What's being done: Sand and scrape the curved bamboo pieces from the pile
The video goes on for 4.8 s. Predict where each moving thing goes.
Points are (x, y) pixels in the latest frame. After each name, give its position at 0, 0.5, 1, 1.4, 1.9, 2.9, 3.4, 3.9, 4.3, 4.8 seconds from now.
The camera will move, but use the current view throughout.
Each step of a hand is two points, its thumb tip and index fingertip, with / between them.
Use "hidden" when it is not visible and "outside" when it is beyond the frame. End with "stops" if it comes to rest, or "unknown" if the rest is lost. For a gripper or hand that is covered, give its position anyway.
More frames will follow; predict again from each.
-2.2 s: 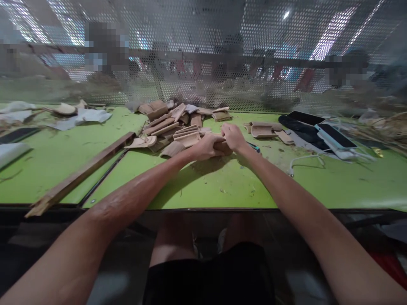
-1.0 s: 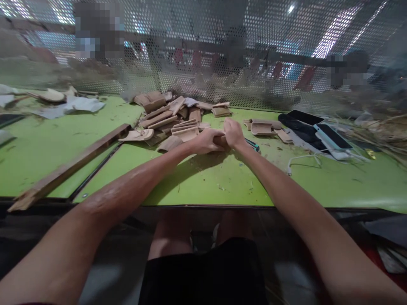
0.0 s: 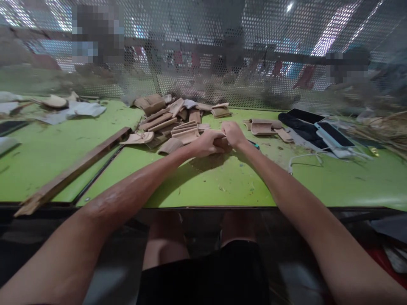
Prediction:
small folded sandpaper: (230, 138) (226, 139) (227, 138) (228, 136) (228, 134) (240, 129) (231, 135) (224, 130) hidden hidden
left hand: (225, 151)/(227, 145) (224, 151)/(225, 144) (226, 151)/(227, 144) (224, 150)/(223, 143) (225, 151)/(227, 143) (226, 148)/(226, 137) (222, 157)/(223, 152) unknown
right hand: (223, 126)/(227, 132) (225, 123)/(227, 130) (222, 125)/(225, 132) (223, 126)/(225, 132) (225, 128)/(225, 133) (236, 116)/(236, 121) (229, 119)/(230, 123) (221, 127)/(220, 131) (219, 124)/(218, 129) (225, 123)/(223, 129)

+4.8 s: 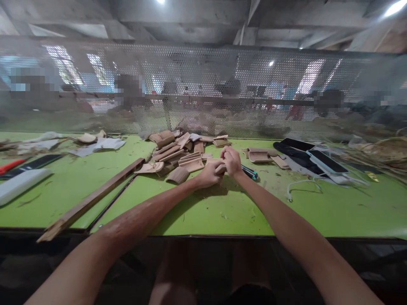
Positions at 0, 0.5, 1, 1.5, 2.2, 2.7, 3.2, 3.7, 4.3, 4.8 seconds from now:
small folded sandpaper: hidden hidden hidden hidden (228, 162) (227, 163) (227, 163) (226, 164) (223, 173) (227, 164)
right hand: (224, 154)/(223, 158) (220, 154)/(219, 159) (218, 155)/(218, 160) (225, 151)/(225, 156) (229, 152)/(228, 157) (225, 151)/(225, 156) (218, 155)/(219, 161) (223, 155)/(224, 160) (216, 159)/(219, 165) (224, 157)/(226, 162)

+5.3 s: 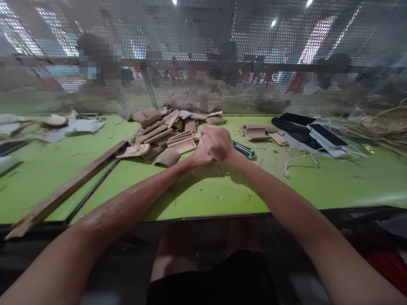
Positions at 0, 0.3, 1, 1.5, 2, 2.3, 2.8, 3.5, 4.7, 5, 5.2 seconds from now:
right hand: (205, 135)/(208, 141) (217, 131)/(219, 139) (205, 139)/(208, 146) (220, 132)/(221, 138) (212, 130)/(213, 138) (222, 129)/(223, 136) (208, 132)/(211, 140) (207, 131)/(210, 139) (208, 129)/(207, 136) (213, 125)/(211, 135) (214, 124)/(211, 133)

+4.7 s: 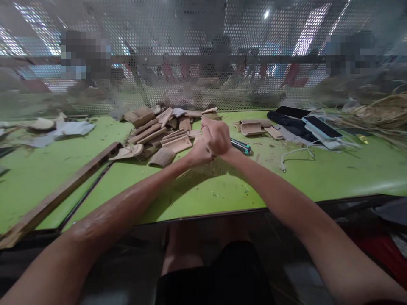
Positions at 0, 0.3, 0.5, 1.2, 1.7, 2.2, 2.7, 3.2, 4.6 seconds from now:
small folded sandpaper: hidden hidden hidden hidden hidden hidden (219, 141) (211, 147) (225, 134)
right hand: (203, 125)/(202, 133) (207, 121)/(206, 131) (209, 120)/(206, 130) (214, 122)/(211, 131) (205, 122)/(202, 131) (213, 121)/(215, 131) (213, 125)/(215, 132) (204, 126)/(207, 134) (213, 118)/(218, 126)

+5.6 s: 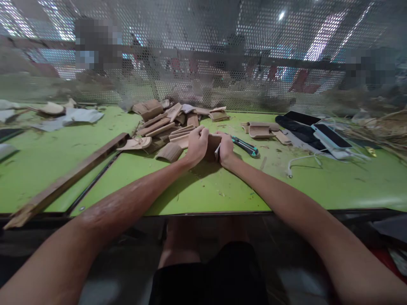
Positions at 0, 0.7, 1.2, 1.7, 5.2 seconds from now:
curved brown bamboo piece: (212, 147) (214, 151) (214, 149) (212, 142) (222, 144)
small folded sandpaper: (218, 152) (220, 142) (219, 142) (216, 148) hidden
left hand: (205, 130)/(202, 138) (213, 130)/(206, 141) (209, 131)/(204, 140) (205, 122)/(202, 136) (226, 152)/(225, 153)
right hand: (214, 132)/(215, 139) (217, 127)/(217, 134) (219, 128)/(216, 133) (219, 127)/(218, 135) (222, 127)/(221, 134)

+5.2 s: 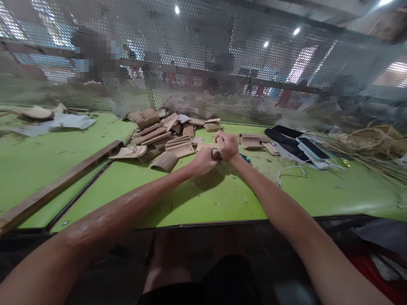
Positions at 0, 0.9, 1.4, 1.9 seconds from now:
right hand: (217, 138)/(216, 144) (210, 138)/(206, 144) (218, 140)/(214, 145) (210, 137)/(206, 140)

